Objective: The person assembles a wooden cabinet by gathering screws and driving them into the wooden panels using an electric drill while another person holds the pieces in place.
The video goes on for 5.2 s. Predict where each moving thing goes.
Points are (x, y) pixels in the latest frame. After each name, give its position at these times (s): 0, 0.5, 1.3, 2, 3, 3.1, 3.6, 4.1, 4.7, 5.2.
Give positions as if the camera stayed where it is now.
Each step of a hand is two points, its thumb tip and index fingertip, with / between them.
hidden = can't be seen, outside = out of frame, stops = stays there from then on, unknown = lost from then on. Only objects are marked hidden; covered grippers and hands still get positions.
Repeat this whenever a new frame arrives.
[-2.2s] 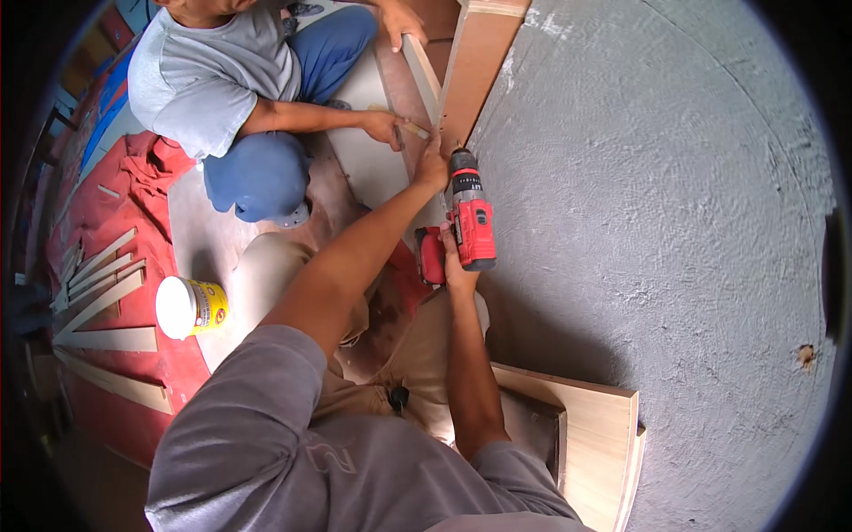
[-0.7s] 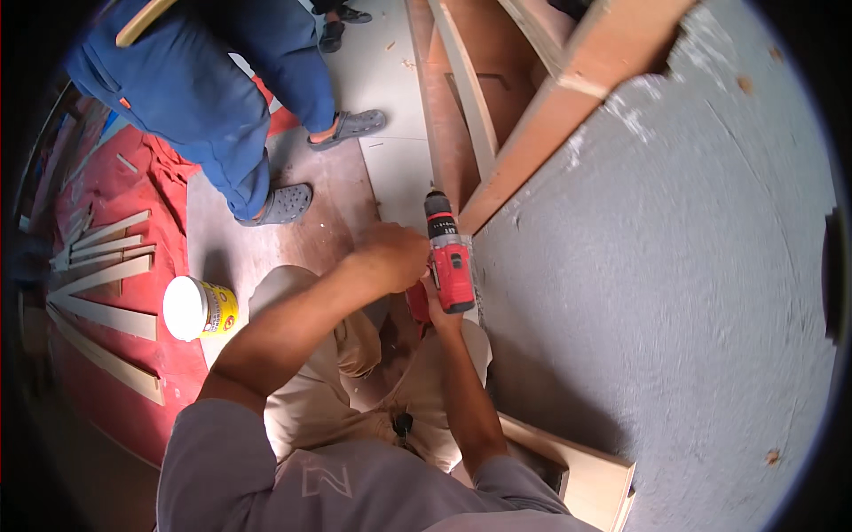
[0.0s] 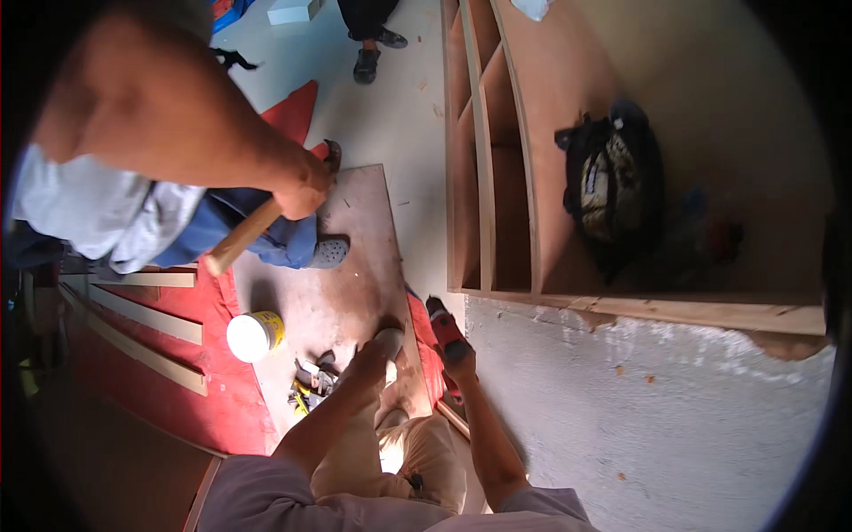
red cordless drill: (447, 335) (465, 351) (441, 200) (563, 13) (580, 47) (579, 61) (584, 51) (593, 65) stops
left hand: (388, 359)/(386, 349) (292, 434)/(288, 432) (275, 311)/(271, 313) (267, 123)/(268, 131) outside outside outside outside outside outside
right hand: (438, 348)/(453, 343) (452, 373)/(468, 357) (429, 213)/(441, 211) (544, 12)/(557, 18) (562, 43)/(572, 49) (552, 53)/(566, 57) (567, 42)/(572, 50) (575, 59)/(582, 63) stops

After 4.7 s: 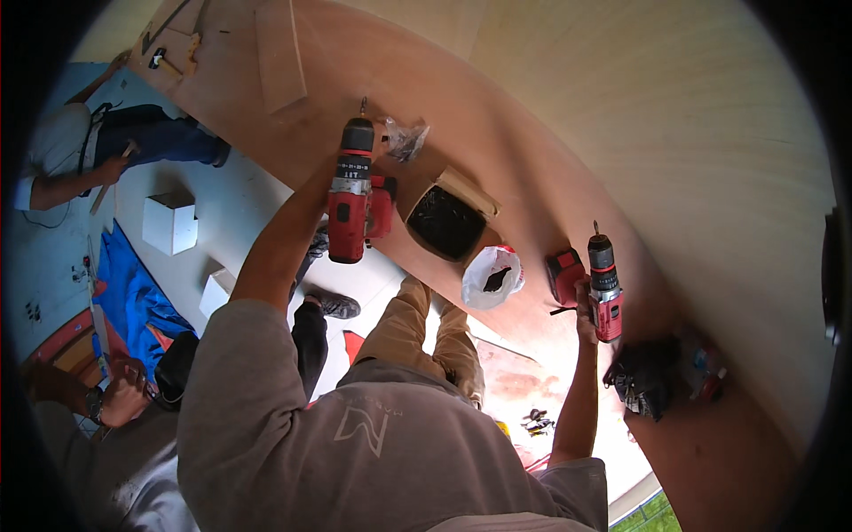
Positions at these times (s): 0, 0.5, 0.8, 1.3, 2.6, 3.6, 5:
red cordless drill: (604, 293) (604, 287) (607, 284) (606, 263) (379, 393) (275, 389) (170, 328)
left hand: (395, 143)/(398, 135) (395, 151)/(396, 147) (403, 145)/(402, 144) (313, 139)/(318, 131) (342, 433)/(344, 432) (289, 451)/(288, 446) (101, 317)/(104, 317)
right hand: (585, 289)/(587, 280) (586, 289)/(588, 276) (581, 283)/(588, 275) (576, 278)/(583, 270) (402, 398)/(395, 388) (289, 399)/(285, 387) (172, 343)/(176, 341)

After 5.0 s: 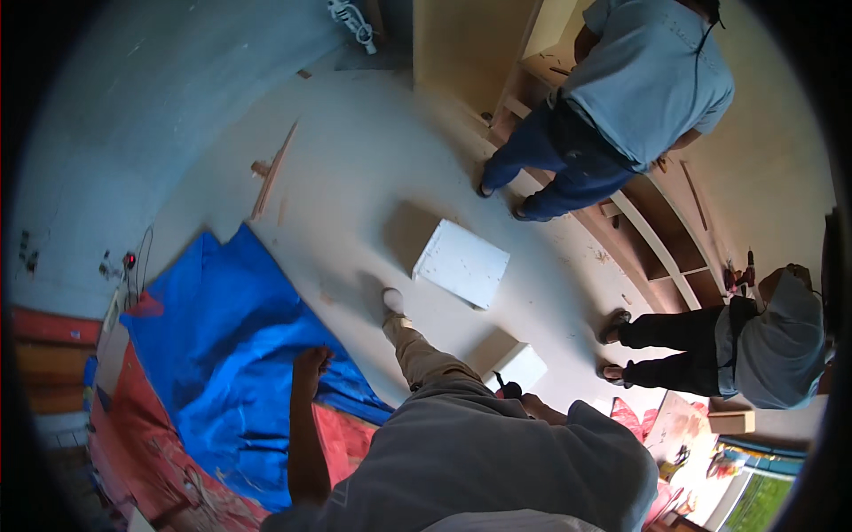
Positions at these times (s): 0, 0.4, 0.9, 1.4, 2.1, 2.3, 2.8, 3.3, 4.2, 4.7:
red cordless drill: (510, 392) (446, 274) (401, 213) (403, 143) (467, 108) stops
left hand: (323, 351)/(329, 355) (273, 252)/(277, 255) (331, 93)/(335, 98) (415, 65)/(414, 68) (502, 113)/(500, 115) (503, 111)/(503, 114) (506, 111)/(507, 115) stops
right hand: (514, 412)/(520, 410) (451, 295)/(455, 292) (385, 223)/(389, 228) (392, 142)/(398, 150) (458, 99)/(462, 106) (461, 105)/(466, 111) stops

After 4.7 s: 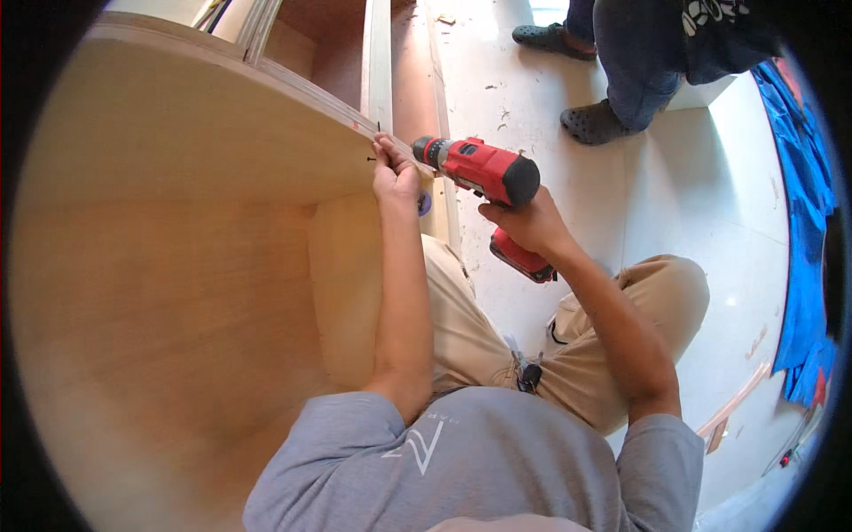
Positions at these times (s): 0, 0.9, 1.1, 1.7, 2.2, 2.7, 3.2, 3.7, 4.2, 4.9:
red cordless drill: (482, 170) (484, 168) (461, 196) (448, 227) (451, 229) (443, 237) (407, 256) (402, 254) (401, 251) (412, 326)
black screw: (379, 129) (389, 137) (384, 158) (374, 159) (375, 165) (377, 164) (389, 151) (396, 146) (396, 144) (385, 184)
black screw: (371, 160) (378, 159) (370, 180) (376, 169) (376, 174) (372, 175) (375, 159) (382, 155) (383, 153) (373, 192)
left hand: (373, 146)/(377, 137) (382, 150)/(386, 142) (383, 172)/(390, 164) (377, 165)/(383, 158) (376, 169)/(381, 164) (377, 167)/(388, 166) (385, 159)/(401, 162) (392, 155)/(403, 162) (391, 153)/(403, 160) (381, 195)/(394, 204)
right hand: (488, 212)/(489, 184) (492, 206)/(494, 182) (480, 224)/(477, 202) (473, 237)/(464, 212) (473, 236)/(464, 212) (472, 237)/(463, 214) (437, 276)/(434, 244) (433, 278)/(432, 241) (435, 276)/(434, 244) (442, 319)/(432, 300)

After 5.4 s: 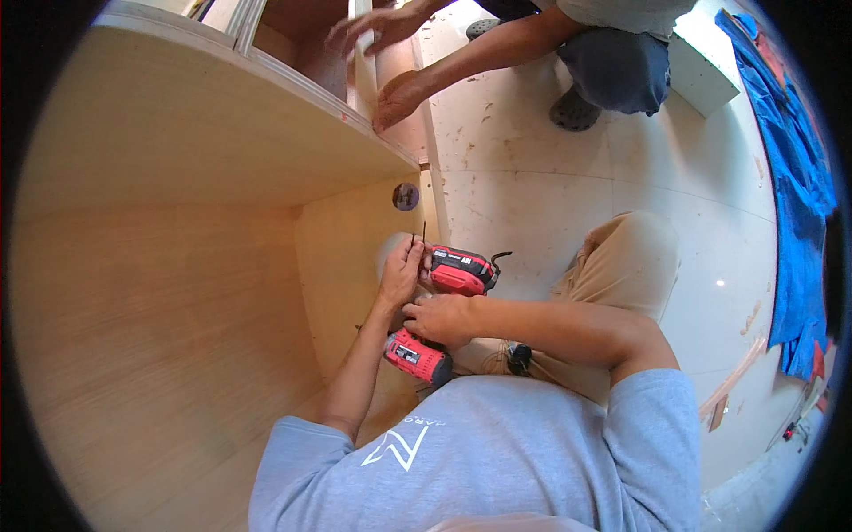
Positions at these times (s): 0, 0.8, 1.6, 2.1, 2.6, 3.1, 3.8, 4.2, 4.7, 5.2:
black screw: (423, 230) hidden (343, 116) (363, 111) (363, 117) (361, 121) (359, 119) (362, 119) (364, 118) hidden
black screw: (413, 241) (404, 244) (392, 253) (408, 242) (408, 242) (408, 241) (407, 243) (406, 242) (406, 240) (386, 232)
left hand: (420, 242)/(430, 249) (409, 239)/(420, 238) (408, 244)/(419, 246) (415, 240)/(425, 242) (415, 240)/(424, 241) (416, 238)/(425, 241) (415, 239)/(424, 242) (415, 239)/(424, 241) (413, 237)/(422, 240) (391, 233)/(406, 230)
right hand: (435, 334)/(415, 325) (392, 140)/(392, 149) (355, 109)/(349, 125) (363, 110)/(364, 113) (367, 129)/(364, 121) (366, 134)/(366, 122) (363, 134)/(366, 120) (365, 135)/(367, 121) (365, 135)/(367, 121) (391, 148)/(389, 146)

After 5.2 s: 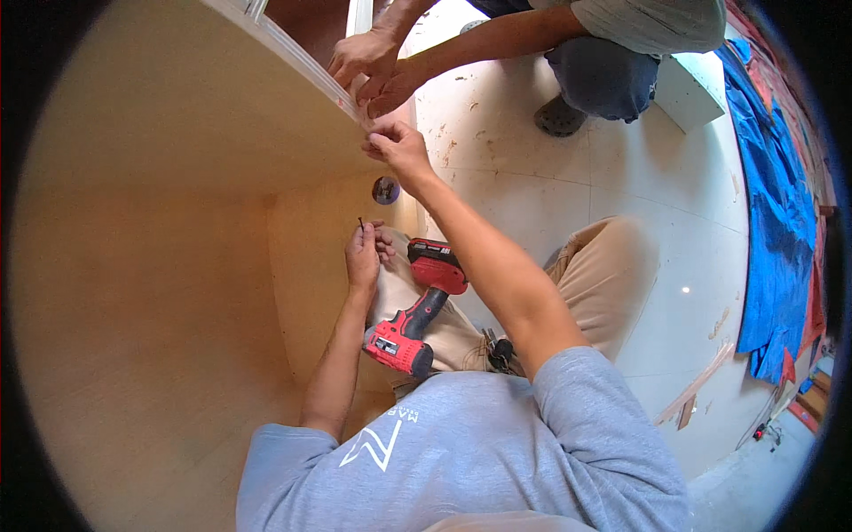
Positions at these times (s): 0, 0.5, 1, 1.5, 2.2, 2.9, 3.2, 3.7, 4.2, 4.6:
red cordless drill: (398, 347) (394, 349) (406, 279) (428, 264) (436, 236) (422, 255) (415, 257) (410, 257) (373, 263) (366, 256)
black screw: (362, 223) (349, 228) (349, 205) (349, 179) (349, 180) (349, 182) (348, 180) (350, 175) (358, 150) (350, 139)
left hand: (368, 225)/(381, 223) (352, 226)/(368, 222) (322, 198)/(347, 187) (353, 179)/(360, 165) (327, 215)/(338, 206) (335, 164)/(352, 173) (335, 160)/(351, 174) (334, 160)/(352, 167) (350, 156)/(367, 166) (347, 150)/(361, 160)
right hand: (375, 138)/(373, 137) (430, 331)/(398, 315) (438, 286)/(428, 261) (456, 263)/(445, 235) (447, 259)/(446, 239) (444, 260)/(439, 238) (441, 257)/(437, 236) (443, 252)/(437, 233) (413, 267)/(409, 246) (404, 259)/(403, 245)

